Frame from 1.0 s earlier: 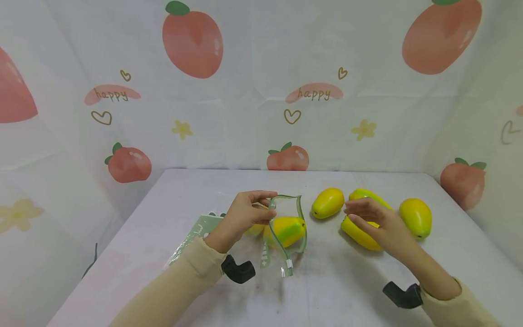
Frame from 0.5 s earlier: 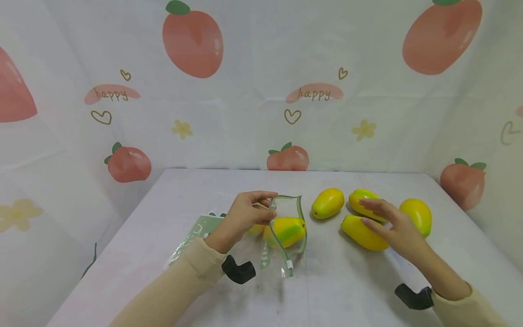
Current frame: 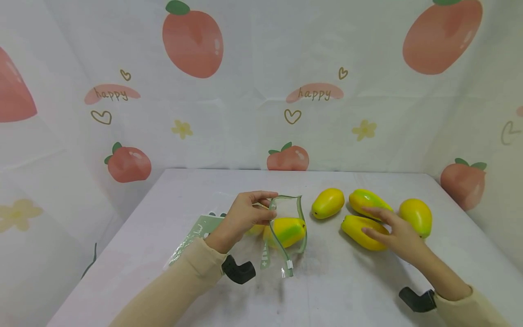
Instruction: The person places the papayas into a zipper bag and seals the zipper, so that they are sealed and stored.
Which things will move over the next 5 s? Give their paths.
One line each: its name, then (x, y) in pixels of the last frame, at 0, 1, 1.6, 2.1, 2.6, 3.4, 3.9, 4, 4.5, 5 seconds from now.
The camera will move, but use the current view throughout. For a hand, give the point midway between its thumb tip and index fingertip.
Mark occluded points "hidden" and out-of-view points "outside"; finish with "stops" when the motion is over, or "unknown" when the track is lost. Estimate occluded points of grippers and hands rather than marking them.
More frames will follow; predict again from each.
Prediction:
yellow papaya with green patch: (285, 232) (285, 232) (285, 232) (285, 232) (285, 232) (285, 232) (271, 234) (270, 235) (260, 240) (252, 243)
yellow papaya: (364, 233) (361, 234) (358, 231) (351, 231) (339, 235) (326, 238) (315, 237) (313, 237) (303, 236) (294, 237)
right hand: (362, 219) (356, 230) (353, 226) (346, 227) (334, 232) (320, 238) (312, 237) (310, 237) (304, 237) (301, 236)

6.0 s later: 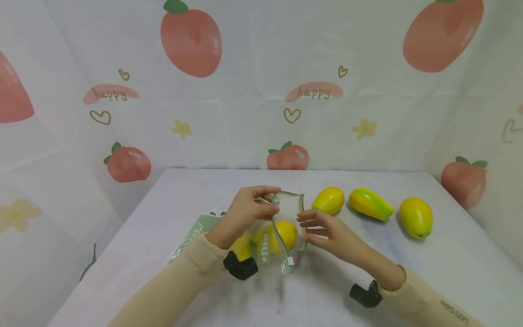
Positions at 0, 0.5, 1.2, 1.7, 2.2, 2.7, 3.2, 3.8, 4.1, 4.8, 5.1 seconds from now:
yellow papaya: (328, 202) (328, 202) (328, 202) (327, 203) (330, 203) (324, 203) (322, 201) (326, 191) (330, 188) (321, 201) (314, 211)
right hand: (298, 229) (311, 219) (332, 203) (335, 200) (330, 196) (323, 199) (321, 201) (325, 191) (328, 187) (318, 201) (310, 211)

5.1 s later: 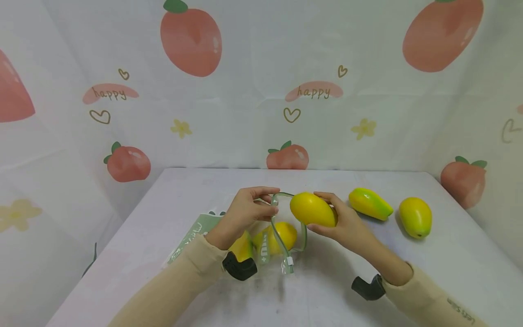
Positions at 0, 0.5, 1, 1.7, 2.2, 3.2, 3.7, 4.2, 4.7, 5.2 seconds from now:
yellow papaya: (313, 211) (299, 220) (291, 218) (283, 217) (278, 216) (268, 215) stops
right hand: (309, 211) (295, 219) (290, 217) (292, 218) (289, 218) (287, 216) (301, 209) (328, 191) (352, 183) (363, 188)

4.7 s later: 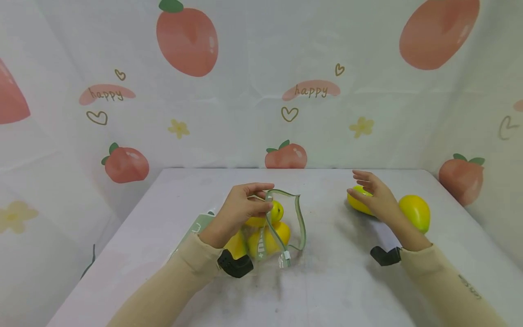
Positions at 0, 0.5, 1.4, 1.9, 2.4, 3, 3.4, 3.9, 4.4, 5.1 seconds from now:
yellow papaya with green streak: (365, 201) (365, 201) (362, 203) (357, 197) (347, 194) (330, 196) (318, 204) (303, 215) (292, 220) (275, 225)
right hand: (350, 182) (361, 187) (360, 196) (353, 191) (344, 187) (327, 190) (315, 202) (298, 214) (287, 219) (279, 221)

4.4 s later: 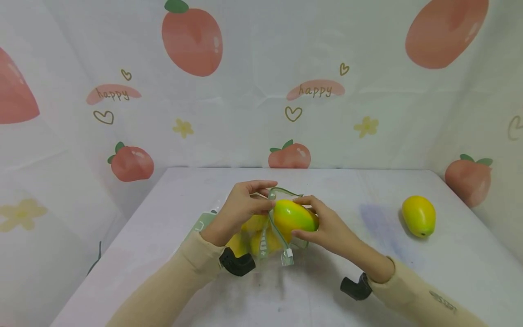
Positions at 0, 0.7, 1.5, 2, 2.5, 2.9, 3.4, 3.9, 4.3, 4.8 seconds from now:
yellow papaya with green streak: (295, 220) (278, 225) (263, 238) stops
right hand: (290, 219) (282, 221) (280, 225) (294, 215) (329, 193) (361, 178) (405, 175) (429, 194) (428, 206) (414, 209)

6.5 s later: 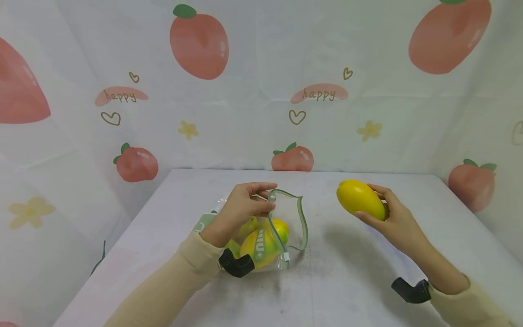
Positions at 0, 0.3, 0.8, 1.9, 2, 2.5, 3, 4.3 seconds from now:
yellow papaya with green tip: (362, 202) (351, 204) (328, 214) (296, 211) (295, 211) (290, 208) (265, 207) (265, 207)
right hand: (363, 200) (351, 204) (327, 215) (299, 213) (299, 213) (299, 209) (287, 216) (292, 222)

